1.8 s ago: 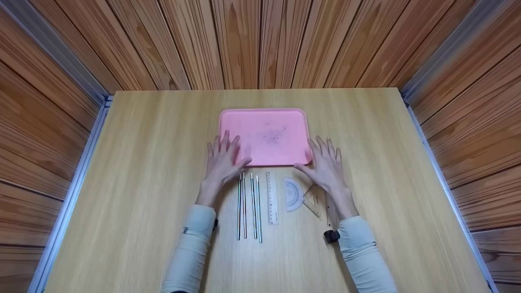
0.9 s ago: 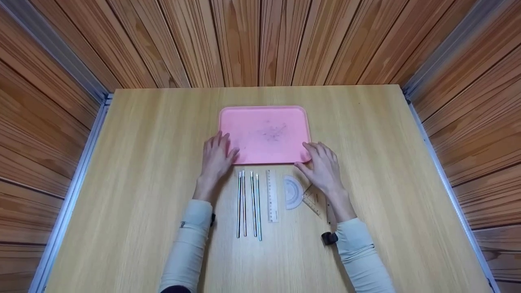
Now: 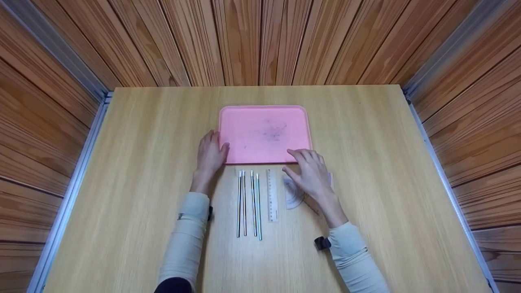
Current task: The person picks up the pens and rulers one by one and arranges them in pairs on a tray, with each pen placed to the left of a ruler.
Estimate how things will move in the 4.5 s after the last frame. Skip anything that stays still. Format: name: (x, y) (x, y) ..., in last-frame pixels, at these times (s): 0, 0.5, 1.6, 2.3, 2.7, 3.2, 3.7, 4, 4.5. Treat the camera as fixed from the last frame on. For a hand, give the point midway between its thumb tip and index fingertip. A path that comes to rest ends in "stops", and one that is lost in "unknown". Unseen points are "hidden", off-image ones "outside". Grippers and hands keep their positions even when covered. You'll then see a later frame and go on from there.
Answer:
right hand: (290, 160) (280, 164) (259, 179) (245, 189) (241, 194) (237, 200) stops

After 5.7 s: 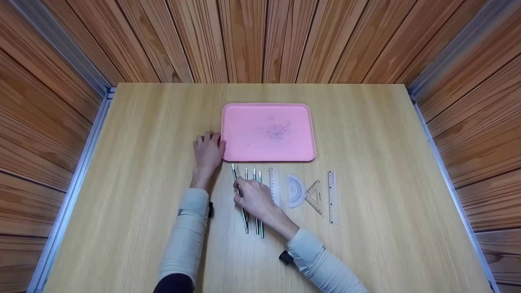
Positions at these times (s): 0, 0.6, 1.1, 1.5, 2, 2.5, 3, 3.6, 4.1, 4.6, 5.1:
dark striped pencil: (240, 196) (241, 185) (243, 170) (244, 164) (241, 159) (239, 155) (237, 152) (233, 145) (232, 140) (229, 137) (229, 136)
right hand: (240, 191) (243, 182) (246, 169) (247, 162) (243, 156) (242, 151) (239, 149) (235, 145) (233, 140) stops

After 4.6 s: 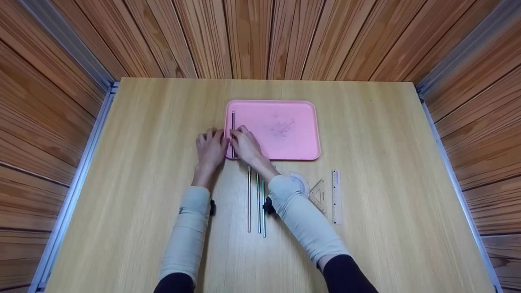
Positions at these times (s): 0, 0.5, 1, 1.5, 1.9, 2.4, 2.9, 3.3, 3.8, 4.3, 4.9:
right hand: (235, 135) (233, 137) (233, 139) (235, 141) (240, 145) (250, 149) (261, 157) (269, 167) (272, 176) (275, 182) (274, 180)

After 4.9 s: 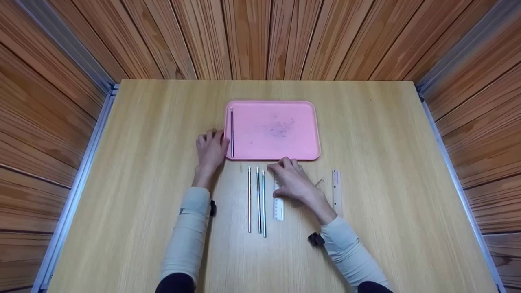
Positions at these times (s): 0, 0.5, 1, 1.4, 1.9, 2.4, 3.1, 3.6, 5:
clear plastic ruler: (278, 194) (279, 191) (280, 196) (282, 195) (280, 194) (279, 193) (281, 189) (273, 173) (268, 154)
right hand: (274, 181) (275, 177) (275, 181) (276, 179) (277, 175) (279, 171) (280, 175) (281, 165) (275, 148)

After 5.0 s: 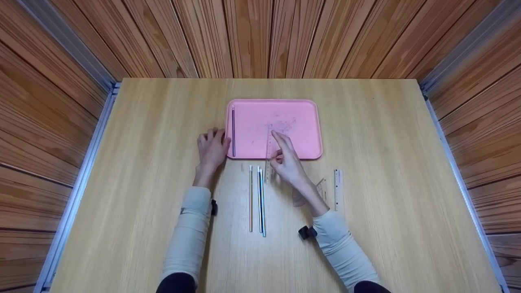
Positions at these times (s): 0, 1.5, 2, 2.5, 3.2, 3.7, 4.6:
clear plastic ruler: (269, 153) (259, 140) (255, 138) (252, 137) (249, 133) (244, 133) (241, 133)
right hand: (276, 147) (267, 138) (263, 137) (259, 135) (256, 131) (252, 132) (249, 133)

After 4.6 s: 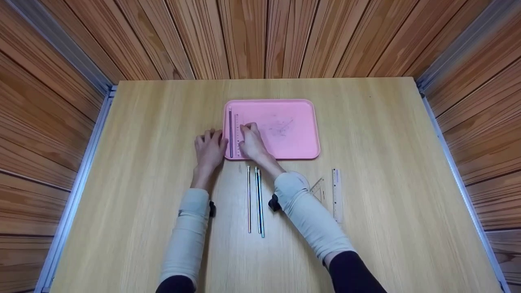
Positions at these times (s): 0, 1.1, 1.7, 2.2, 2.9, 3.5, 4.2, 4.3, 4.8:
right hand: (246, 134) (242, 143) (240, 153) (243, 160) (244, 173) (244, 184) (248, 194) stops

